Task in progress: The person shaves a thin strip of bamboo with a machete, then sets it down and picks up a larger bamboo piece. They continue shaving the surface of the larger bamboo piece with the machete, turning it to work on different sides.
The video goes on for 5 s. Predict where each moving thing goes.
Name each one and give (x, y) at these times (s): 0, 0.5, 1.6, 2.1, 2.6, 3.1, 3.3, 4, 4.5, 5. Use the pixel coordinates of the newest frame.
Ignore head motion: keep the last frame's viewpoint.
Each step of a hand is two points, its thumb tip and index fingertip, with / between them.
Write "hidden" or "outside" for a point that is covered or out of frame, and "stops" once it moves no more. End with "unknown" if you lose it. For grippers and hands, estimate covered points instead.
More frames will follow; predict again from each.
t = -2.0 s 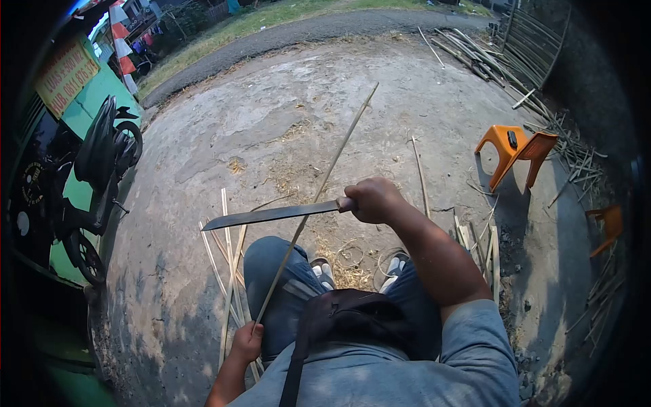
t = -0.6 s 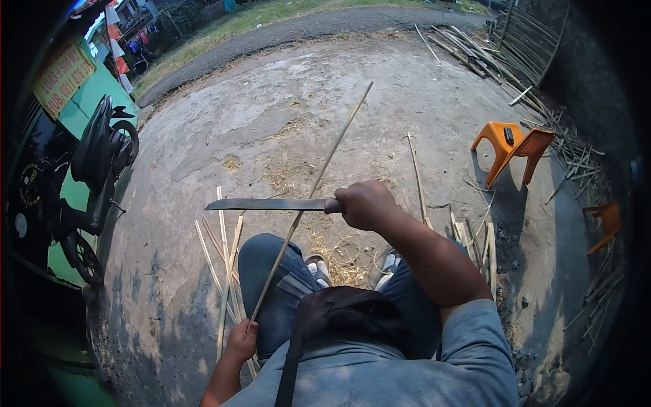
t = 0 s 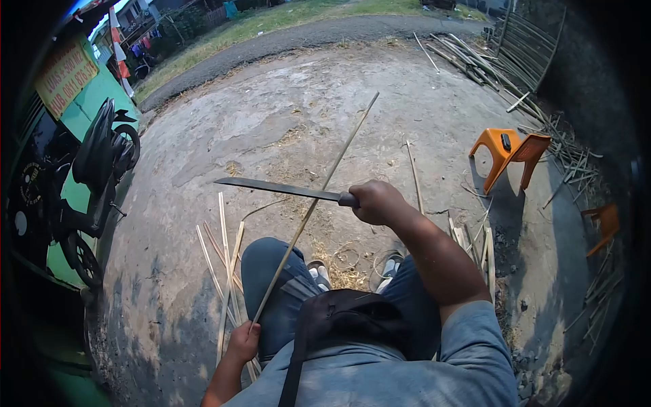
machete: (290, 189) (275, 213) (278, 211) (279, 211) (274, 215) (278, 194) (269, 234) (275, 230) (281, 192) (283, 186)
long bamboo strip: (313, 206) (312, 205) (314, 204) (307, 217) (308, 218) (305, 209) (309, 212) (313, 207) (303, 204) (306, 205)
right hand: (355, 205)/(355, 203) (341, 211)/(344, 210) (347, 210)/(348, 209) (344, 205)/(351, 205) (343, 215)/(347, 213) (340, 204)/(346, 204) (331, 225)/(338, 224) (340, 220)/(344, 217) (346, 205)/(348, 204) (347, 194)/(351, 195)

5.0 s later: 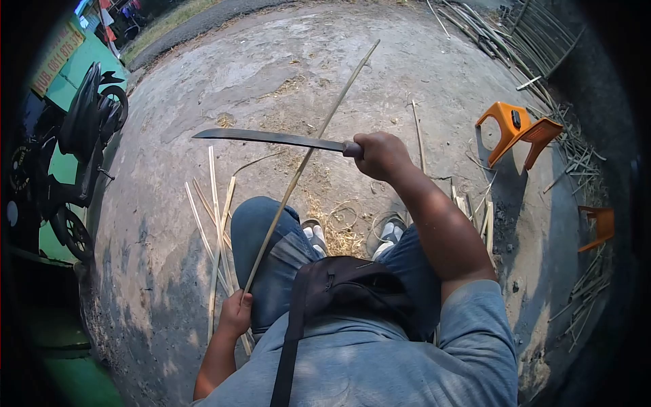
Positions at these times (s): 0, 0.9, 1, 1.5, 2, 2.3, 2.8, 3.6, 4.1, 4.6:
machete: (281, 138) (282, 131) (274, 157) (295, 112) (267, 186) (268, 166) (265, 184) (266, 188) (263, 188) (286, 127)
right hand: (354, 151)/(359, 152) (355, 156)/(357, 154) (352, 165)/(356, 163) (365, 146)/(366, 145) (343, 170)/(350, 167) (344, 161)/(351, 164) (341, 173)/(347, 171) (339, 178)/(347, 175) (334, 174)/(347, 171) (356, 153)/(357, 154)

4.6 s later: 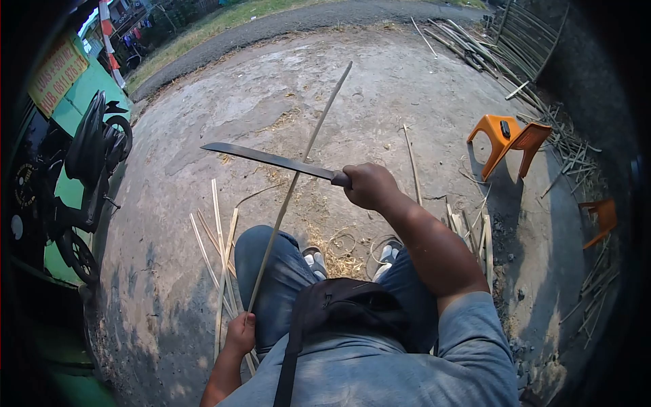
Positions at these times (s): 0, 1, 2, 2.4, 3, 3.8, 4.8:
machete: (280, 161) (264, 205) (263, 213) (273, 178) (263, 206) (265, 211) (276, 184)
right hand: (344, 182)/(346, 182) (336, 205)/(339, 204) (322, 207)/(336, 205) (335, 184)/(343, 188) (328, 193)/(338, 194) (332, 198)/(339, 196) (346, 183)/(348, 184)

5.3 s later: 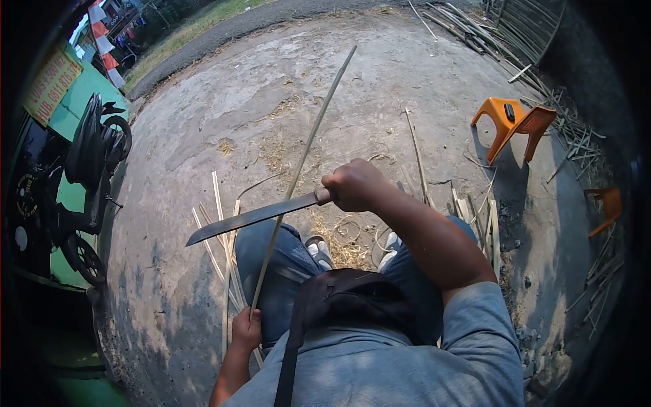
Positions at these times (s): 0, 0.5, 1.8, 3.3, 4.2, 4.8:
machete: (261, 214) (269, 167) (269, 197) (266, 189) (263, 218) (265, 204)
right hand: (334, 194)/(337, 192) (344, 177)/(347, 175) (341, 181)/(345, 180) (343, 190)/(339, 187) (329, 200)/(338, 197) (336, 193)/(339, 191)

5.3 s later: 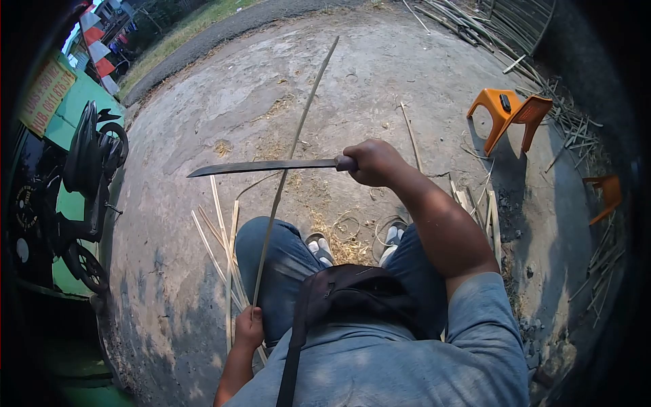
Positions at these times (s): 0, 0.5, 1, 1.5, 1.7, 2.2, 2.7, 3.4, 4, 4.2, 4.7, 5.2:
machete: (276, 165) (261, 218) (267, 188) (263, 214) (264, 215) (267, 213) (272, 207) (269, 204) (268, 205) (265, 217) (264, 222) (288, 131)
right hand: (352, 167)/(350, 166) (319, 196)/(337, 190) (341, 179)/(341, 178) (322, 194)/(337, 187) (322, 193)/(337, 186) (327, 191)/(338, 186) (342, 186)/(345, 182) (342, 191)/(339, 188) (338, 191)/(340, 188) (331, 192)/(336, 189) (329, 199)/(334, 196) (355, 158)/(353, 157)

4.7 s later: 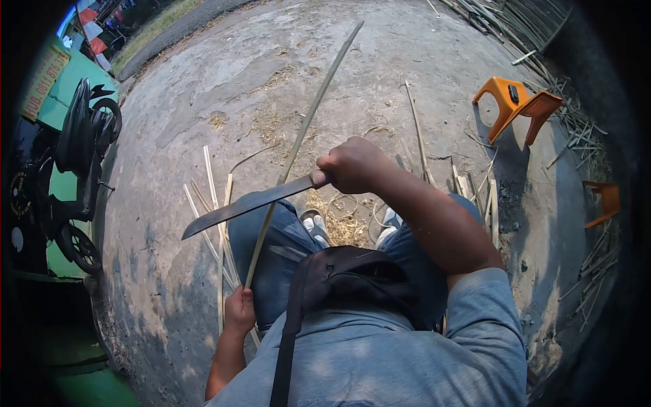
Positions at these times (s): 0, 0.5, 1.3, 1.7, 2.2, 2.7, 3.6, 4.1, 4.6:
machete: (258, 199) (288, 102) (261, 179) (281, 118) (261, 190) (257, 180) (270, 178) (270, 179) (281, 151)
long bamboo strip: (295, 151) (295, 150) (297, 149) (296, 150) (294, 144) (292, 143) (277, 152) (267, 149) (269, 146)
left hand: (249, 289)/(248, 300) (250, 289)/(248, 300) (254, 288)/(248, 297) (253, 289)/(247, 297) (252, 289)/(247, 297) (250, 288)/(246, 299) (236, 287)/(247, 304) (252, 291)/(249, 298) (251, 288)/(239, 295)
right hand: (330, 176)/(335, 173) (360, 134)/(358, 133) (340, 161)/(340, 159) (356, 132)/(356, 132) (339, 160)/(341, 158) (331, 164)/(339, 164) (348, 160)/(346, 157) (348, 164)/(344, 163) (356, 150)/(356, 148)

